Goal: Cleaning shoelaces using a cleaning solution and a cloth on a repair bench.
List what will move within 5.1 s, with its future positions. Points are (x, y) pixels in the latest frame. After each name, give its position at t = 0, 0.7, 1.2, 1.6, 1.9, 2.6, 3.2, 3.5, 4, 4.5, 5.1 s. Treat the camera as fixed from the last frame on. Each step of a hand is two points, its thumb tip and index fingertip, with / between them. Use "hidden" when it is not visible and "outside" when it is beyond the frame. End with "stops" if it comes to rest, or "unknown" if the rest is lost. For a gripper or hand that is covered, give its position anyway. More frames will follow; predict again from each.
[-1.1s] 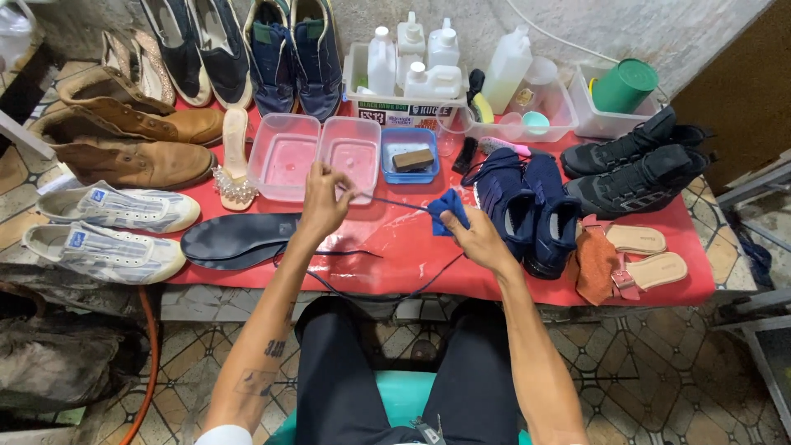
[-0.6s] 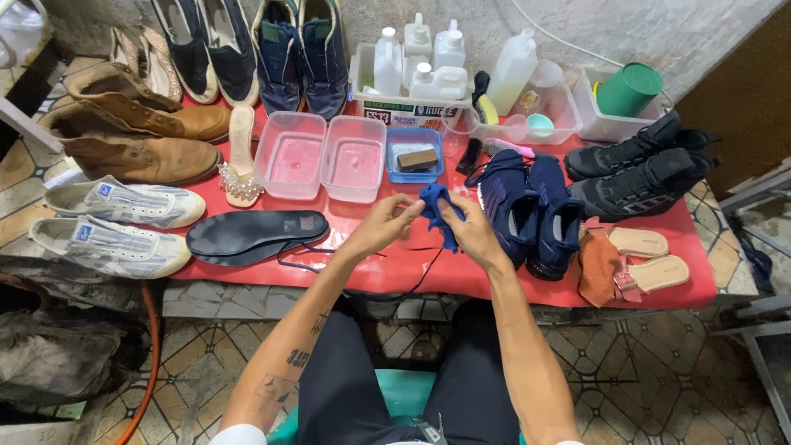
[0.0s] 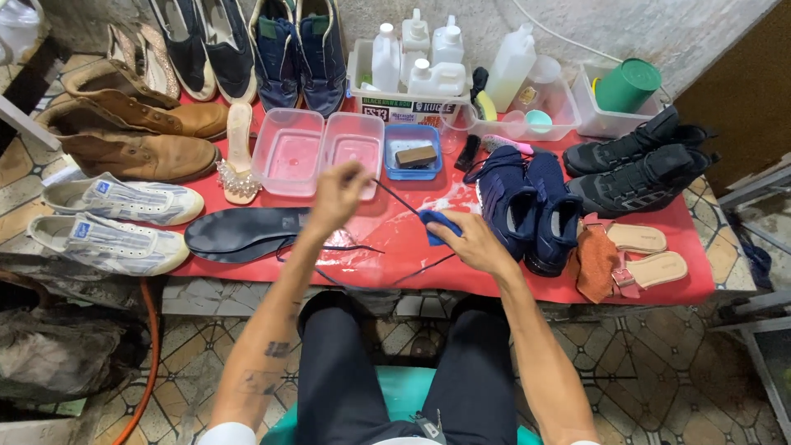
dark navy shoelace: (395, 198) (404, 245) (378, 202) (387, 236) (389, 219) (388, 222) (360, 214) (382, 244) (353, 248) (328, 252) (332, 265)
blue cloth: (439, 225) (390, 217) (431, 224) (390, 223) (386, 229) (393, 237) (427, 247) (397, 246) (405, 240) (477, 231) (486, 351)
left hand: (373, 173)/(373, 182) (401, 200)/(400, 221) (325, 183)/(321, 206) (382, 203)/(393, 198) (388, 207)/(376, 232) (377, 204)/(393, 197) (315, 191)/(309, 217) (376, 207)/(386, 205) (368, 204)/(367, 222) (334, 199)/(335, 214) (385, 221)/(383, 222)
right hand: (427, 222)/(440, 237) (402, 209)/(405, 220) (432, 217)/(433, 224) (408, 217)/(412, 229) (409, 218)/(414, 232) (409, 218)/(418, 231) (433, 232)/(444, 246) (411, 224)/(416, 232) (417, 225)/(420, 222) (478, 229)/(476, 223) (406, 229)/(409, 200)

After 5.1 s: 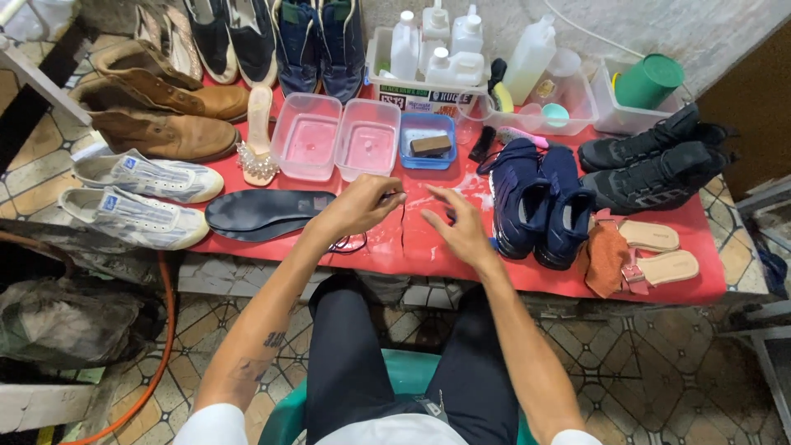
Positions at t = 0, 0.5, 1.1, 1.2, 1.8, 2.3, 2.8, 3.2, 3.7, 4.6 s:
dark navy shoelace: (349, 242) (343, 218) (395, 10) outside (501, 73) (448, 45) (467, 72) outside (446, 32) (441, 133)
left hand: (401, 202)/(399, 203) (365, 177)/(359, 178) (439, 15)/(404, 29) (447, 4)/(415, 8) outside unknown
right hand: (420, 212)/(424, 185) (466, 189)/(462, 194) (445, 218)/(445, 231) (444, 219)/(444, 232) (528, 45)/(473, 47) (471, 116)/(458, 126) (474, 2)/outside outside outside (469, 172)/(461, 171)

